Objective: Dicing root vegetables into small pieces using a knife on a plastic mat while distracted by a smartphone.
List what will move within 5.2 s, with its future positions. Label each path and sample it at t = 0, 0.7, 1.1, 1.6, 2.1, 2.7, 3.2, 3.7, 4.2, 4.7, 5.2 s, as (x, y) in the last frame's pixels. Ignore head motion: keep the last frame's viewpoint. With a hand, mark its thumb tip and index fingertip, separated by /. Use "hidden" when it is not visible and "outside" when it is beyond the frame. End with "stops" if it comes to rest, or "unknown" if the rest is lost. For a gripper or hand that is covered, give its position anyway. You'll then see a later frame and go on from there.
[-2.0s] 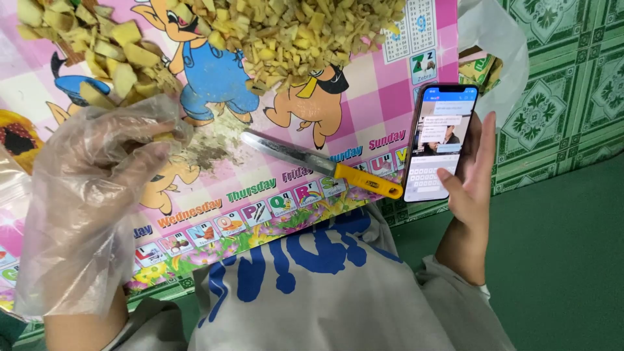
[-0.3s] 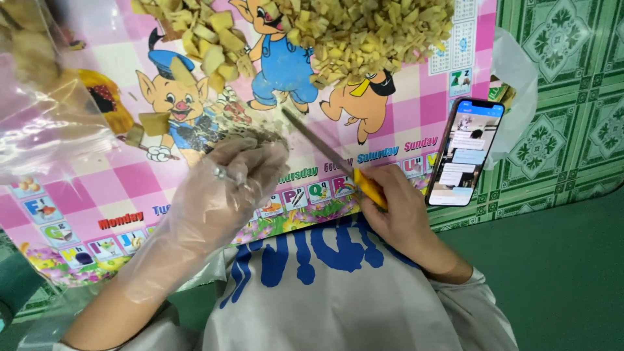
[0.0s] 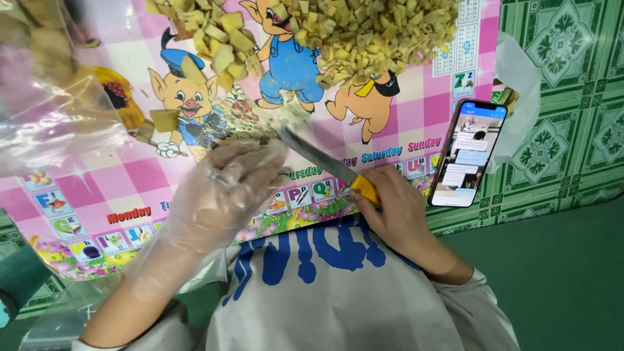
yellow-handled knife: (339, 172) (341, 167) (330, 180) (330, 173) (328, 175) (329, 178) (326, 185) (326, 185) (325, 185) (322, 187) (322, 207)
left hand: (276, 178)/(284, 154) (279, 187)/(258, 144) (289, 194)/(257, 140) (291, 187)/(260, 140) (285, 189)/(263, 140) (284, 181)/(270, 138) (283, 166)/(290, 136) (281, 165)/(286, 134) (278, 165)/(289, 137) (276, 171)/(266, 148) (296, 225)/(285, 151)
right hand: (357, 193)/(363, 174) (363, 193)/(357, 167) (369, 201)/(354, 169) (367, 196)/(354, 162) (366, 193)/(357, 172) (364, 196)/(351, 168) (366, 212)/(349, 179) (361, 206)/(349, 176) (360, 205)/(348, 175) (352, 207)/(337, 173) (352, 222)/(333, 191)

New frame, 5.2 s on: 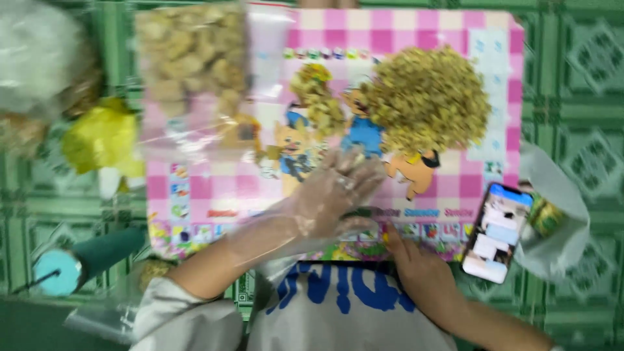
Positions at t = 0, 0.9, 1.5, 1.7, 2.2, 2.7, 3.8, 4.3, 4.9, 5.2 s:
yellow-handled knife: (380, 231) (397, 225) (398, 221) (399, 217) (405, 213) (412, 217) (422, 219) (415, 204) (400, 201) (413, 214)
left hand: (372, 226)/(381, 176) (382, 239)/(394, 183) (364, 219)/(365, 198) (359, 213)/(361, 201) (361, 212)/(355, 200) (359, 207)/(358, 202) (356, 213)/(350, 204) (356, 204)/(357, 204) (349, 225)/(355, 220) (361, 229)/(368, 227)
right hand: (395, 254)/(391, 223) (407, 253)/(408, 223) (411, 246)/(409, 214) (420, 244)/(410, 209) (435, 242)/(412, 201) (438, 252)/(427, 212) (449, 247)/(439, 218) (435, 249)/(433, 213) (426, 248)/(433, 225) (555, 298)/(577, 282)

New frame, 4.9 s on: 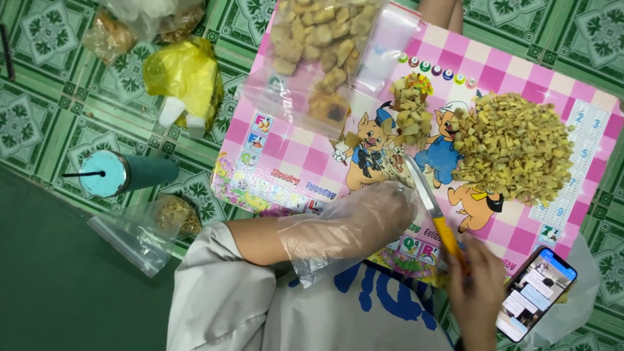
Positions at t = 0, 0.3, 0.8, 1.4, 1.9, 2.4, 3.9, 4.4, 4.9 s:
yellow-handled knife: (436, 213) (447, 224) stops
left hand: (394, 217)/(398, 215) (406, 222)/(412, 223) (382, 217)/(401, 201) (428, 224)/(434, 208) (401, 214)/(418, 204) (464, 186)/(471, 187) (396, 139)/(407, 118) (413, 151)/(418, 135) (429, 145)/(423, 145)
right hand: (456, 262)/(470, 239) (583, 338)/(610, 324) outside outside (453, 283)/(460, 273) (449, 276)/(452, 270) stops

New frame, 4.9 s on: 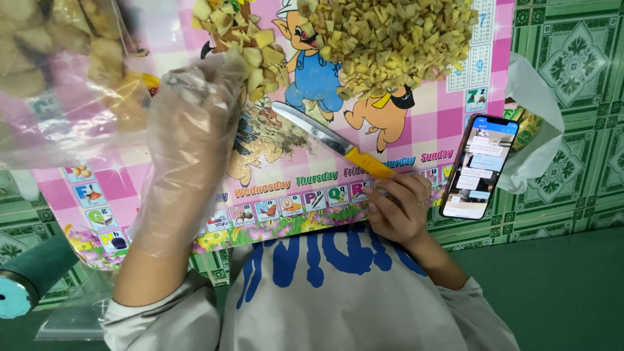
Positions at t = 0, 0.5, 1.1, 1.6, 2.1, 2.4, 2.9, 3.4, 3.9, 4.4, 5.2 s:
left hand: (228, 69)/(234, 68) (221, 84)/(228, 51) (231, 90)/(236, 68) (227, 61)/(230, 53) (223, 80)/(233, 56) (224, 75)/(231, 55) (225, 82)/(231, 75) (223, 85)/(218, 88) (203, 78)/(215, 91) (207, 76)/(205, 96) (210, 89)/(208, 101)
right hand: (369, 199)/(368, 189) (369, 198)/(367, 190) (368, 198)/(367, 190) (368, 199)/(366, 189) (367, 199)/(367, 188) (367, 198)/(367, 188) (365, 197)/(366, 185) (366, 195)/(366, 185) (364, 194)/(366, 184) (515, 186)/(493, 175) (367, 202)/(368, 190)

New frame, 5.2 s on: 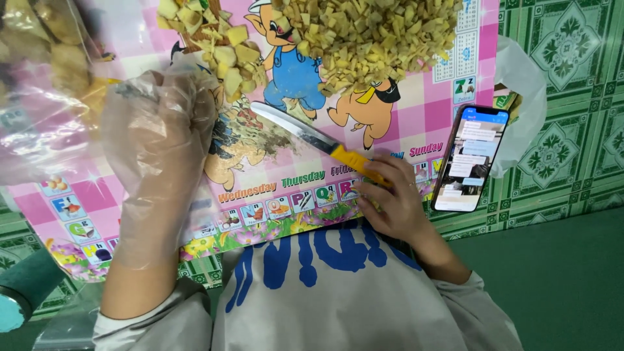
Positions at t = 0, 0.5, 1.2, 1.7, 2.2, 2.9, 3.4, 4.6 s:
yellow-handled knife: (324, 144) (324, 144) (324, 144) (324, 144) (324, 144) (324, 144) (318, 141) (347, 152)
left hand: (178, 92)/(176, 106) (175, 89)/(187, 91) (188, 86)/(203, 96) (186, 95)/(194, 78) (182, 88)/(194, 80) (208, 90)/(195, 77) (163, 104)/(196, 65) (304, 191)/(305, 141)
right hand: (357, 199)/(357, 187) (356, 194)/(356, 184) (354, 193)/(355, 183) (355, 193)/(355, 183) (354, 191)/(355, 183) (355, 192)/(355, 182) (354, 188)/(355, 180) (365, 183)/(362, 153)

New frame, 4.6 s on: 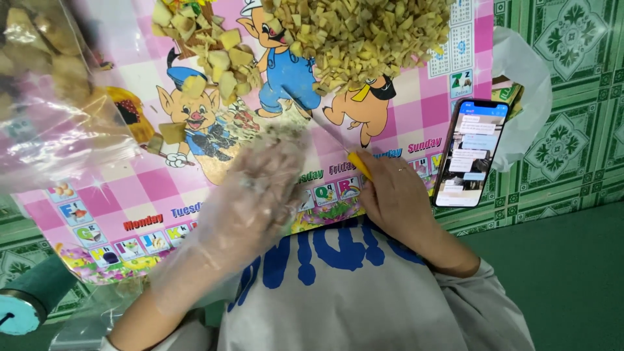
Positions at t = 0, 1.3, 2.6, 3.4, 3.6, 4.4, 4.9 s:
yellow-handled knife: (346, 150) (336, 191) (345, 187) (335, 188) (333, 188) (364, 198) (328, 198)
yellow root vegetable slice: hidden (278, 162) hidden (276, 169) (275, 170) (267, 164) (262, 160)
left hand: (303, 192)/(302, 140) (286, 199)/(277, 151) (286, 194)/(274, 141) (281, 189)/(276, 146) (282, 189)/(275, 144) (289, 178)/(288, 143) (275, 202)/(272, 151)
right hand: (367, 181)/(363, 151) (363, 208)/(367, 192) (380, 207)/(386, 194) (363, 206)/(373, 192) (366, 204)/(374, 194) (397, 219)/(406, 204) (359, 213)/(366, 198)

